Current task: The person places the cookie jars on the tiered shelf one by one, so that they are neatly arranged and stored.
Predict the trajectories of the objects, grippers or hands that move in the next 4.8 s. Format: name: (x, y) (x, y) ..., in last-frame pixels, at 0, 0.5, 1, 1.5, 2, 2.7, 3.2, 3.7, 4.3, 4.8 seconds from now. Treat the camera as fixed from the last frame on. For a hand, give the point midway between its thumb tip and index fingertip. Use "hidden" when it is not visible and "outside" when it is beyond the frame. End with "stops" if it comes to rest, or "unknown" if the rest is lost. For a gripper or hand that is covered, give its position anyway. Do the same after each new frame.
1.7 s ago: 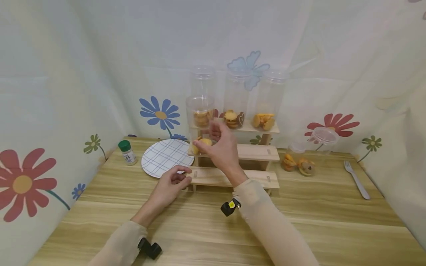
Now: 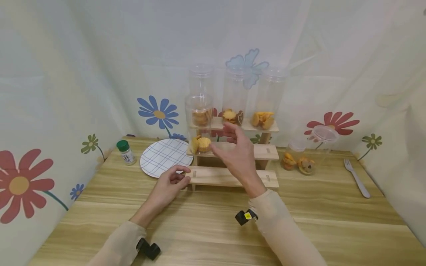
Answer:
clear jar of brown cookies: (315, 151) (315, 151) (315, 151) (315, 151) (315, 151) (316, 150) (317, 151) (316, 151) (336, 139) (342, 128)
right hand: (213, 134) (260, 127) (321, 117) (330, 125) (317, 135) (310, 144) (308, 149) (308, 150) (325, 139) (329, 128)

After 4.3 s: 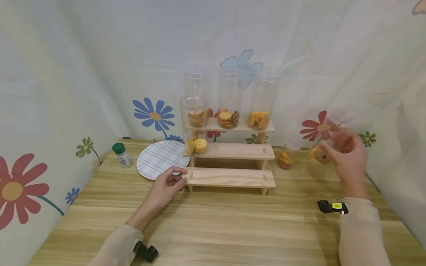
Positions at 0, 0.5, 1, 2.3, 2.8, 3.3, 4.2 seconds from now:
clear jar of brown cookies: (331, 137) (335, 127) (311, 125) (227, 128) stops
right hand: (321, 138) (323, 127) (299, 124) (221, 131) (223, 131) (223, 135) (234, 138)

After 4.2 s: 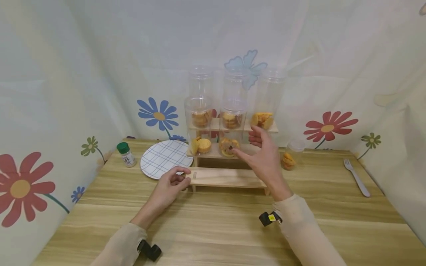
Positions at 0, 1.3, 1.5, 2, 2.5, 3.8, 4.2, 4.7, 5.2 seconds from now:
small clear jar of orange cookies: (292, 156) (292, 156) (292, 156) (292, 156) (292, 155) (298, 145) (302, 136) (281, 133) (270, 137)
right hand: (238, 138) (296, 136) (295, 140) (288, 147) (286, 151) (291, 143) (293, 133) (273, 132) (264, 134)

